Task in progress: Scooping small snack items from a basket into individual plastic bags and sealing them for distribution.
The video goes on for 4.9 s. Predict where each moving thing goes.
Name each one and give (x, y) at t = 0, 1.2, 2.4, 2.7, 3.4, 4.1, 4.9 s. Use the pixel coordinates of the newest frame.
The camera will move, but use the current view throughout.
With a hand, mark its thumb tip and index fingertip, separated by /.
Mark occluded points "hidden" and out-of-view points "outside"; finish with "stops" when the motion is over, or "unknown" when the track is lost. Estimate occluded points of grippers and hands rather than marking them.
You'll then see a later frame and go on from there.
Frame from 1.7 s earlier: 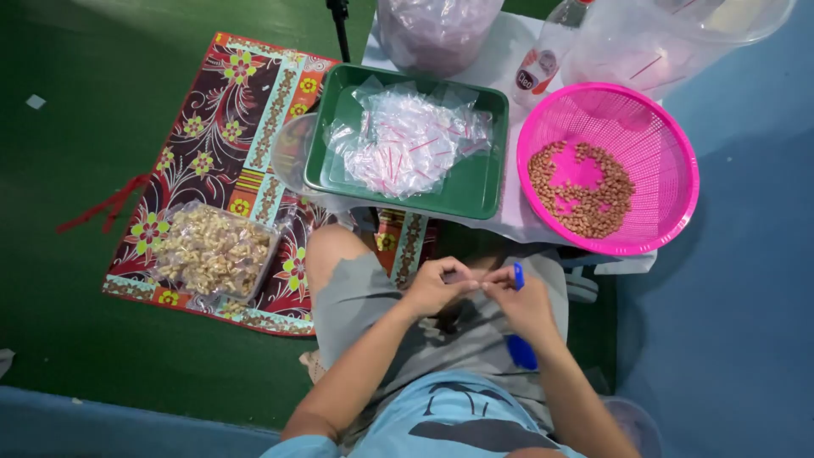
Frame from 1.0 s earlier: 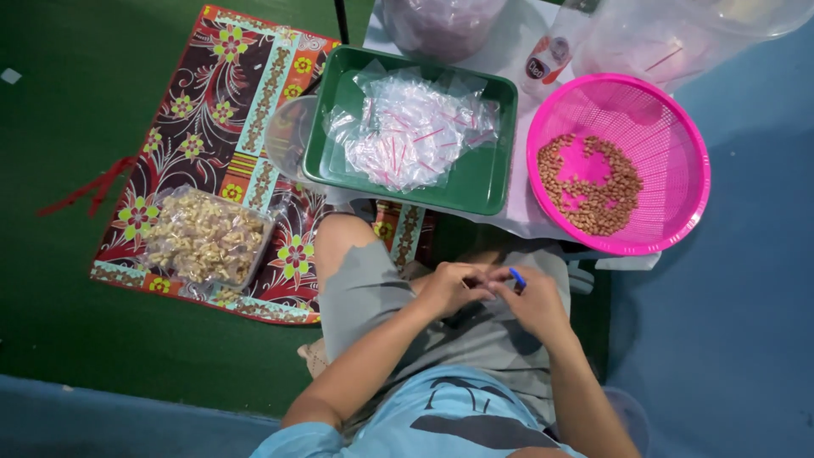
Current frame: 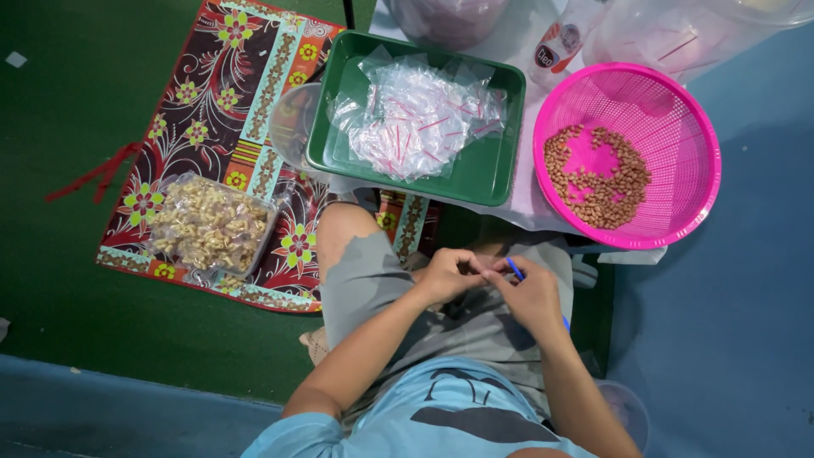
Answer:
blue plastic spoon: (528, 282) (541, 286) (622, 217) (625, 219) (556, 262) (546, 296) (539, 324)
small clear zip bag: (486, 268) (477, 262) (477, 270) (477, 272) (461, 253) (472, 256) (481, 297)
left hand: (487, 280)/(483, 273) (469, 272)/(473, 263) (469, 272)/(470, 263) (468, 272)/(470, 264) (459, 258)/(452, 246) (467, 265)/(463, 258) (476, 298)/(473, 291)
right hand: (485, 277)/(494, 271) (580, 258)/(542, 258) (638, 229)/(632, 218) (640, 233)/(636, 221) (600, 297)/(590, 281) (577, 346)/(558, 325) (491, 295)/(496, 292)

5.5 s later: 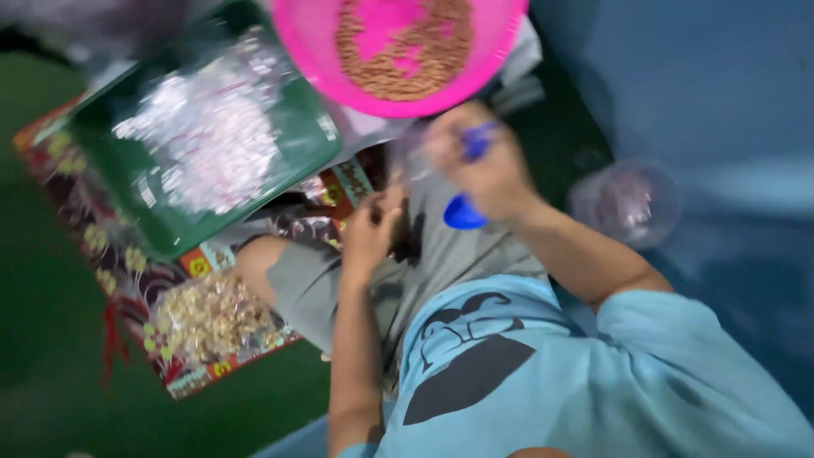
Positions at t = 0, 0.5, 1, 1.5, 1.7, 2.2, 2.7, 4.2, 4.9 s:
blue plastic spoon: (471, 178) (483, 191) (491, 199) (458, 216) (461, 215) (462, 215) (377, 225) (432, 150) (392, 70)
small clear zip bag: hidden hidden hidden hidden hidden (167, 193) (341, 243) stops
left hand: (397, 214)/(385, 200) (399, 224)/(389, 203) (336, 223)/(333, 220) (249, 171)/(231, 164) (229, 172)/(214, 161) (179, 203)/(156, 183) (341, 250)/(335, 240) (343, 263)/(334, 253) (338, 265)/(333, 251)

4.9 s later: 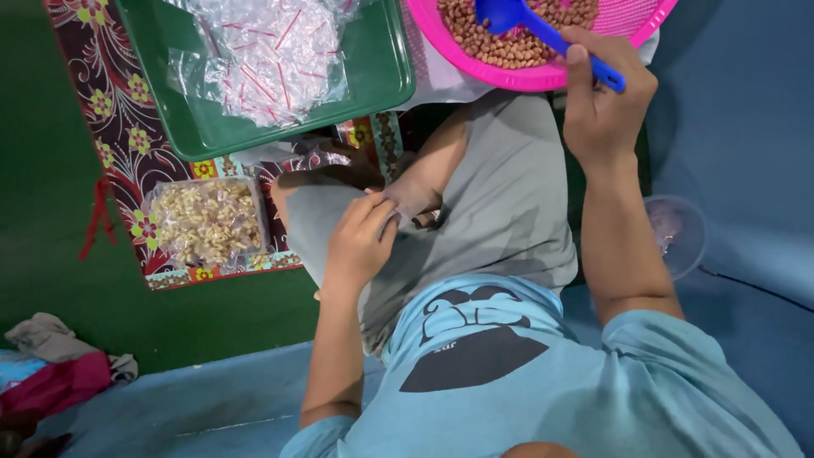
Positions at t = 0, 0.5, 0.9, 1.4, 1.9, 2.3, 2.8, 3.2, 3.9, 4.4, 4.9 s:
blue plastic spoon: (547, 34) (572, 38) (600, 21) (478, 106) (410, 162) (423, 158) (564, 59) (540, 195) (480, 198) (480, 198) (591, 120)
small clear zip bag: (404, 204) (411, 203) (392, 192) (352, 153) (350, 159) (358, 157) (388, 178) (407, 203) (411, 209) (414, 211) (642, 39)
left hand: (393, 219)/(395, 203) (396, 216)/(396, 201) (381, 204)/(377, 192) (355, 169)/(337, 156) (360, 166)/(337, 156) (366, 167)/(347, 163) (388, 182)/(379, 182) (405, 204)/(395, 203) (416, 211)/(414, 196) (411, 212)/(407, 212) (401, 205)/(389, 186)
right hand: (570, 52)/(565, 38) (611, 45)/(599, 33) (664, 38)/(641, 21) (554, 126)/(535, 105) (452, 193)/(443, 179) (470, 183)/(460, 169) (556, 112)/(564, 70) (542, 211)/(523, 194) (421, 208)/(421, 199) (422, 210)/(423, 209) (659, 75)/(642, 59)

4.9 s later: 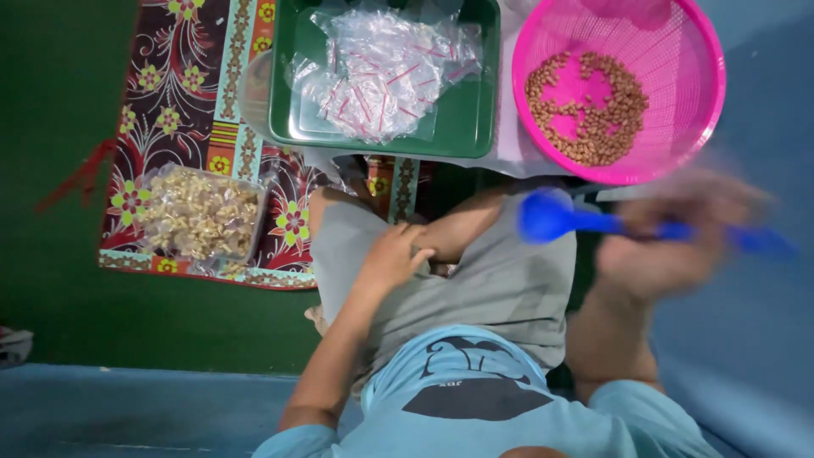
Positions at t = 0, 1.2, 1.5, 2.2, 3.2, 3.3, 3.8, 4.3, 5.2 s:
blue plastic spoon: (642, 228) (527, 283) (516, 279) (517, 272) (504, 271) (505, 272) (487, 250) (549, 247) (604, 147)
small clear zip bag: hidden hidden hidden (313, 122) (460, 257) (460, 256) (454, 249) (436, 254) (447, 249)
left hand: (428, 254)/(422, 234) (367, 138)/(364, 134) (330, 114)/(313, 94) (332, 132)/(329, 126) (463, 259)/(458, 251) (458, 253)/(454, 250) (454, 269)/(446, 263) (432, 268)/(433, 259) (433, 259)/(440, 250)
right hand: (701, 212)/(691, 197) (464, 285)/(467, 260) (458, 288)/(451, 263) (464, 266)/(463, 249) (461, 251)/(464, 242) (462, 252)/(466, 243) (461, 258)/(471, 256) (601, 226)/(560, 226) (621, 161)/(619, 146)

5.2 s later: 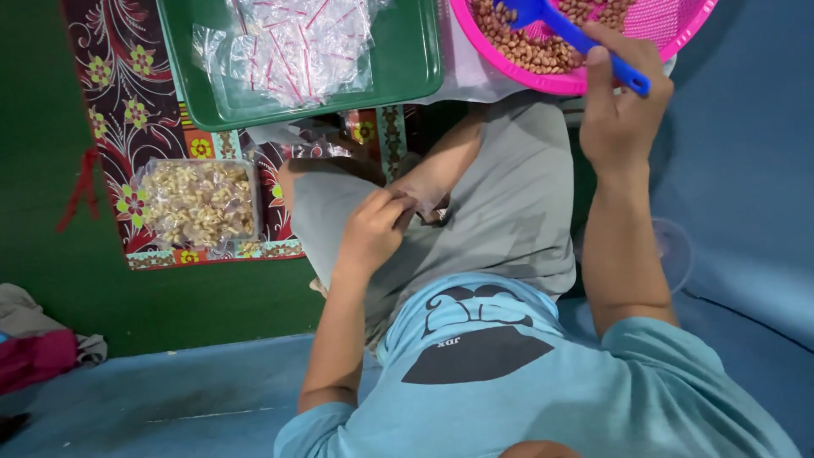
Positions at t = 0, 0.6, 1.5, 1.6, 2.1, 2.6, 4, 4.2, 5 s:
blue plastic spoon: (571, 36) (598, 27) (420, 161) (419, 164) (513, 185) (468, 191) outside outside (565, 188)
small clear zip bag: (421, 197) (419, 193) (368, 145) (365, 149) (387, 170) (415, 202) hidden hidden hidden
left hand: (409, 211)/(412, 201) (407, 211)/(410, 200) (367, 159)/(342, 151) (365, 159)/(341, 152) (389, 173)/(384, 172) (421, 215)/(415, 194) (421, 201)/(420, 188) (428, 201)/(426, 190) (433, 199)/(431, 186)
right hand: (594, 49)/(591, 29) (630, 45)/(624, 22) (466, 206)/(457, 184) (464, 208)/(456, 189) (566, 202)/(523, 186) (435, 204)/(430, 195) outside outside (480, 198)/(511, 192)

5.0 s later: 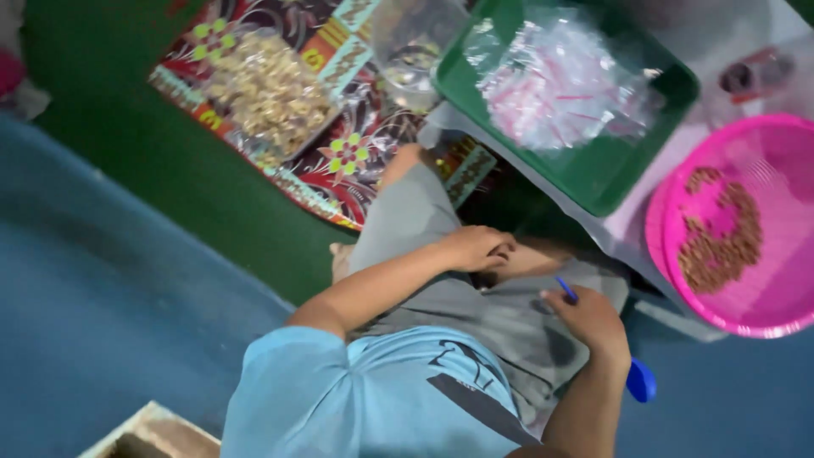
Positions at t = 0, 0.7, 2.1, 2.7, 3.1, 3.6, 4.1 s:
blue plastic spoon: (608, 341) (582, 317) (597, 306) (595, 317) (541, 271) (548, 298) (548, 287)
small clear zip bag: hidden hidden (490, 85) (515, 132) (510, 251) (518, 250) (523, 250)
left hand: (504, 262)/(508, 251) (524, 145)/(527, 124) (497, 107)/(487, 98) (516, 146)/(518, 136) (503, 251)/(506, 247) (521, 262)/(507, 252) (512, 277)/(514, 269)
right hand: (544, 293)/(559, 308) (546, 267)/(560, 276) (558, 257)/(570, 253) (553, 267)/(560, 265) (509, 255)/(517, 250) (506, 258)/(521, 259) (516, 266)/(523, 261)

